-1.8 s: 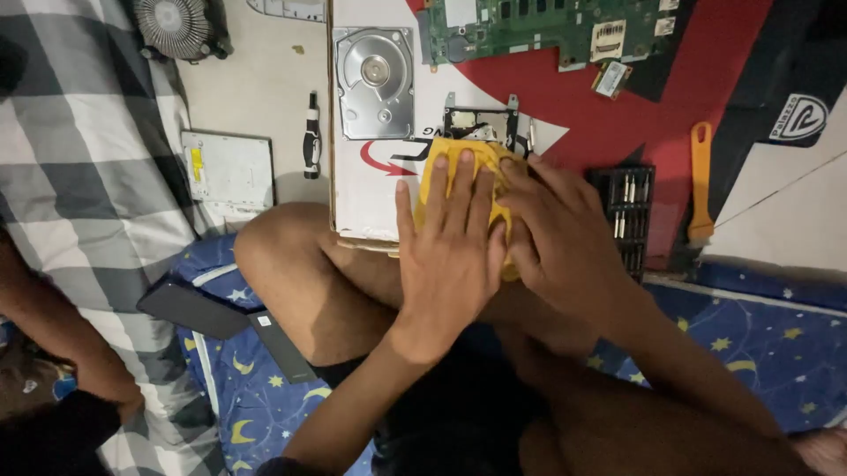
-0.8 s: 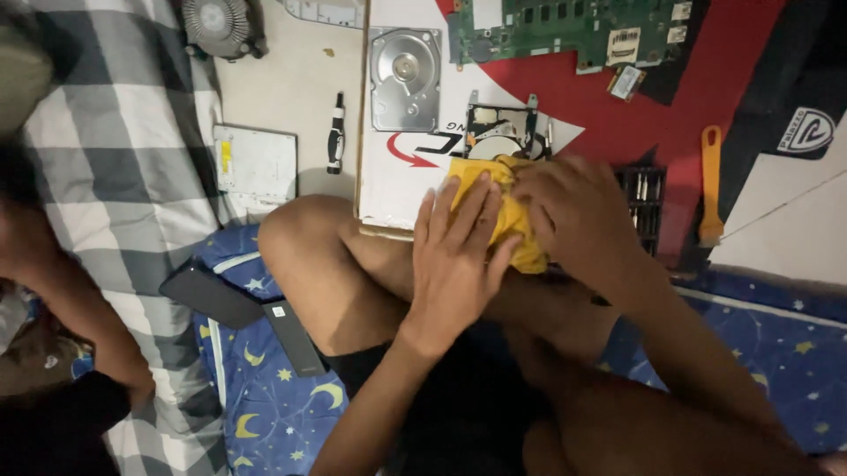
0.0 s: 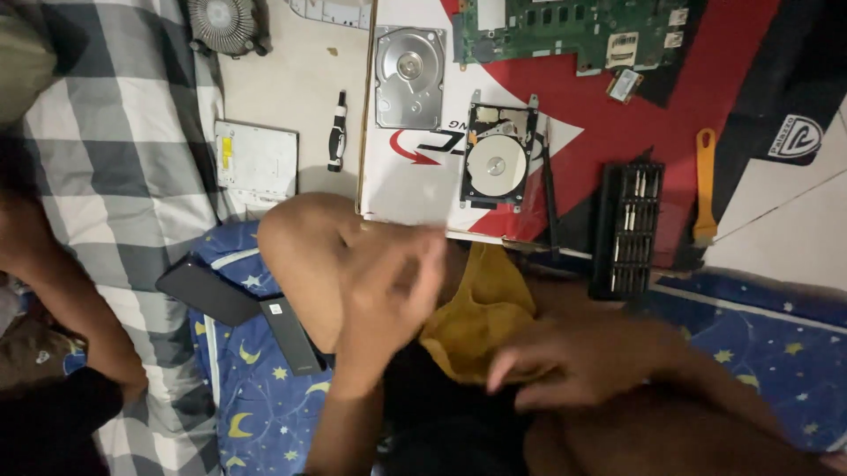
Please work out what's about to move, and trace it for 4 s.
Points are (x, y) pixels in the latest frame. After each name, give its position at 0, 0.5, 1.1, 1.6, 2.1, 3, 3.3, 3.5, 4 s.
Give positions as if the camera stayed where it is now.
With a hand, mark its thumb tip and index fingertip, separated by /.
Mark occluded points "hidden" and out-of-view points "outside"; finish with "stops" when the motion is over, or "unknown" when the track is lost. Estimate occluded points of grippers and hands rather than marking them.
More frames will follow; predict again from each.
black precision screwdriver: (549, 198) (549, 198) (547, 205) (583, 234) (632, 233) (691, 269) (663, 243) (669, 233) (659, 239)
small round metal spindle clamp: (409, 63) (405, 58) (465, 124) (514, 177) (577, 170) (490, 170) (494, 161) (496, 155) (493, 166)
left hand: (436, 242)/(438, 243) (420, 67)/(404, 46) (439, 111)/(440, 107) (499, 175)/(507, 178) (565, 169)/(574, 177) (483, 184)/(483, 161) (495, 165)/(497, 142) (478, 174)/(478, 152) (498, 207)/(487, 180)
right hand: (515, 407)/(493, 396) (536, 234)/(530, 190) (552, 215)/(538, 191) (594, 218)/(566, 204) (647, 202)/(627, 204) (677, 250)/(656, 229) (636, 238)/(608, 227) (644, 221)/(618, 215) (633, 227)/(609, 221)

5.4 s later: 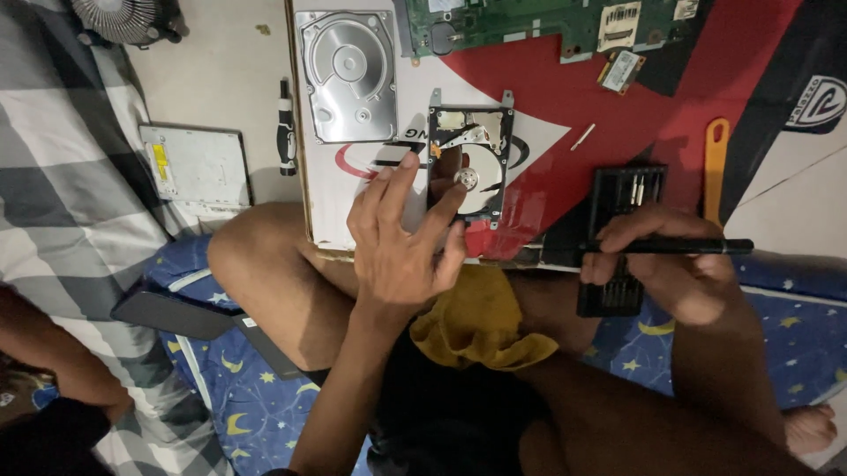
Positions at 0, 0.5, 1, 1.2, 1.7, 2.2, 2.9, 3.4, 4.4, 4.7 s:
black precision screwdriver: (655, 246) (654, 243) (652, 243) (654, 242) (609, 277) (588, 271) (586, 248) (586, 259) (596, 271) (597, 274)
left hand: (458, 221)/(460, 188) (459, 220)/(461, 191) (461, 220)/(461, 190) (463, 222)/(459, 189) (499, 284)/(503, 276) (490, 282)/(483, 250) outside (455, 235)/(463, 224) (481, 233)/(495, 233) (453, 225)/(464, 223)
right hand: (641, 254)/(605, 247) (635, 253)/(604, 238) (634, 250)/(606, 240) (634, 253)/(607, 240) (663, 276)/(567, 291) (578, 279)/(555, 258) (599, 253)/(577, 234) (597, 268)/(587, 242) (601, 276)/(589, 250) (597, 278)/(586, 254)

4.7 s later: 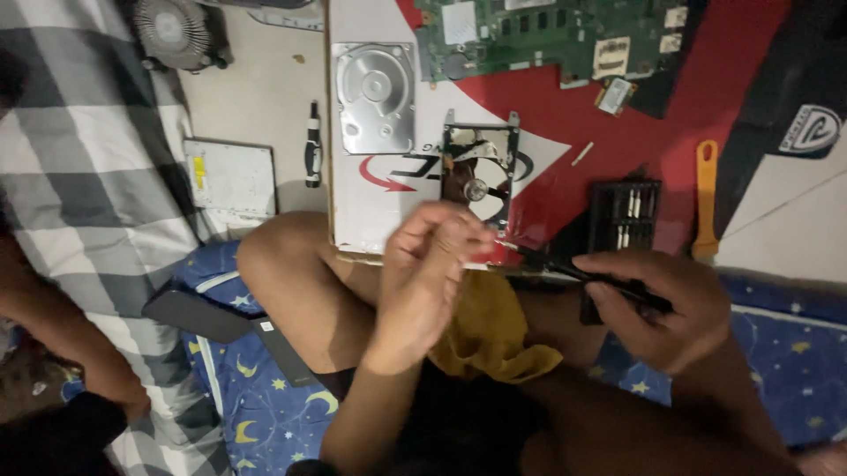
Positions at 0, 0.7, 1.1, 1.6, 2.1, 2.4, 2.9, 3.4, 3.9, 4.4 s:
black precision screwdriver: (593, 278) (576, 274) (570, 273) (568, 270) (589, 262) (585, 278) (582, 276) (585, 276) (565, 283) (574, 285)
tiny screw: hidden hidden hidden hidden hidden (488, 240) (484, 240) (489, 243) (477, 254) (480, 254)
left hand: (458, 226)/(469, 224) outside outside/(212, 15) outside/(219, 6) (380, 201)/(394, 192) (459, 236)/(469, 237) (476, 241)/(484, 242) (478, 244)/(486, 243) (467, 252)/(478, 250) (471, 254)/(480, 253)
right hand: (593, 281)/(583, 259) (582, 283)/(569, 259) (577, 283)/(563, 260) (574, 283)/(559, 256) (592, 275)/(586, 249) (585, 283)/(578, 259) (584, 288)/(571, 260) (583, 288)/(572, 258) (570, 291)/(551, 267) (573, 290)/(559, 265)

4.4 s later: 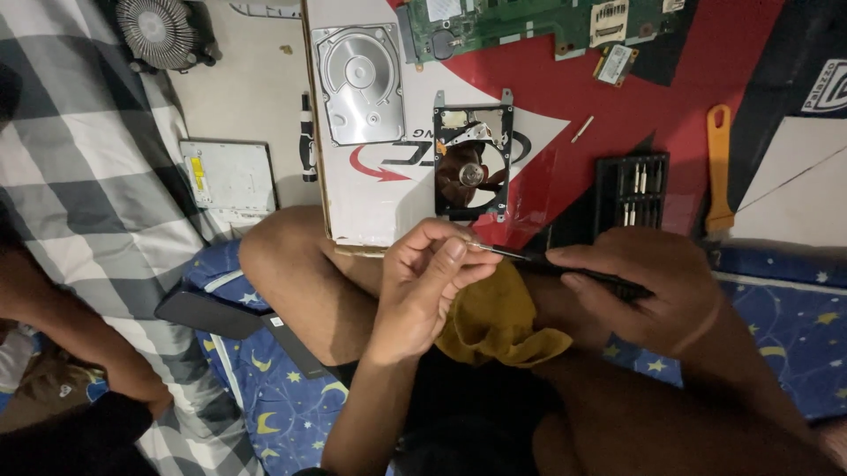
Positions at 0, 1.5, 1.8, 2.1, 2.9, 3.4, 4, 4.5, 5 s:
black precision screwdriver: (569, 271) (580, 269) (595, 284) (617, 283) (614, 270) (540, 300) (573, 299) (527, 301) (538, 278)
tiny screw: (471, 245) (487, 262) (501, 290) (515, 301) (513, 285) hidden hidden hidden hidden
left hand: (461, 245)/(471, 243) (481, 269)/(485, 259) (495, 295)/(496, 288) (509, 308)/(509, 302) (506, 291)/(506, 284) (464, 270)/(470, 267) (426, 256)/(498, 223) (443, 266)/(513, 222) (470, 259)/(524, 199)
right hand: (569, 277)/(552, 252) (573, 276)/(575, 262) (584, 288)/(592, 270) (591, 303)/(618, 274) (591, 290)/(591, 264) (523, 325)/(518, 299) (544, 307)/(545, 311) (506, 302)/(497, 286) (525, 277)/(518, 262)

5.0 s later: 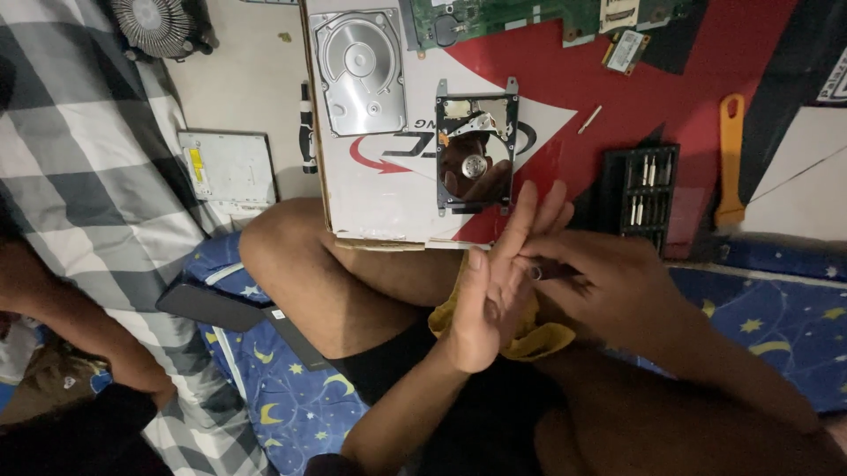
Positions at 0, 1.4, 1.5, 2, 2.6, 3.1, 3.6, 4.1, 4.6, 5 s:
black precision screwdriver: (545, 270) (612, 248) (610, 247) (648, 258) (687, 278) (637, 285) (539, 180) (534, 167) (529, 172) (605, 201)
tiny screw: hidden (544, 268) (541, 261) (527, 261) (529, 270) (516, 255) hidden hidden hidden hidden
left hand: (476, 250)/(533, 188) (538, 272)/(547, 282) (533, 268)/(545, 275) (517, 258)/(522, 254) (514, 265)/(525, 266) (503, 259)/(508, 252) (479, 174)/(481, 161) (485, 174)/(483, 166) (478, 174)/(481, 163) (468, 196)/(467, 194)
right hand: (532, 270)/(525, 254) (553, 266)/(545, 265) (553, 259)/(541, 258) (638, 267)/(564, 266) (709, 295)/(637, 271) (595, 302)/(581, 276) (494, 197)/(484, 172) (497, 184)/(491, 165) (493, 188)/(487, 169) (530, 209)/(529, 197)

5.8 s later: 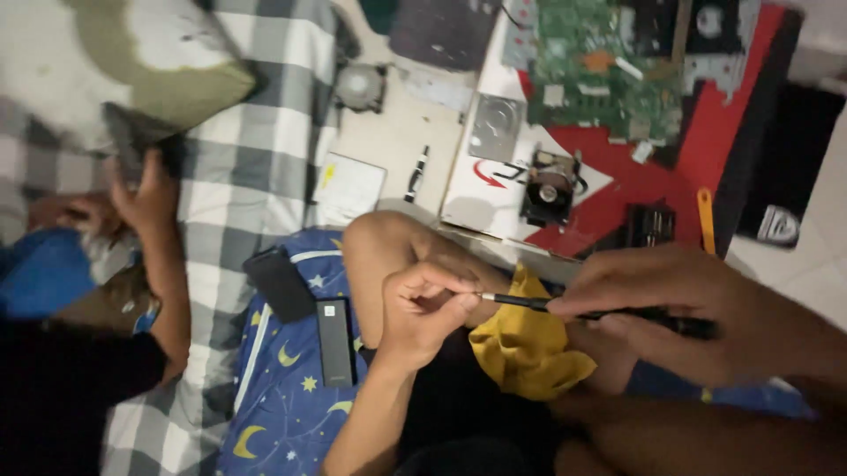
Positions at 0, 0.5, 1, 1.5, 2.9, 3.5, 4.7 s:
black precision screwdriver: (598, 312) (556, 361) (495, 390) hidden (762, 275) (671, 193) (563, 196)
small round metal spindle clamp: (548, 193) (548, 193) (548, 193) (548, 193) hidden (557, 287) (550, 343)
open hard drive with exposed platter: (551, 188) (551, 188) (551, 188) (551, 188) (549, 156) (567, 271) (550, 322)
left hand: (474, 298)/(468, 292) (395, 410)/(348, 403) (390, 437)/(356, 424) (405, 422)/(367, 383) (573, 181)/(515, 131) (602, 316)/(550, 210) (606, 381)/(527, 249)
right hand: (602, 319)/(544, 303) (596, 390)/(530, 338) (566, 471)/(469, 378) outside/(388, 463) (727, 288)/(700, 178) (650, 219)/(615, 118) (548, 207)/(525, 136)

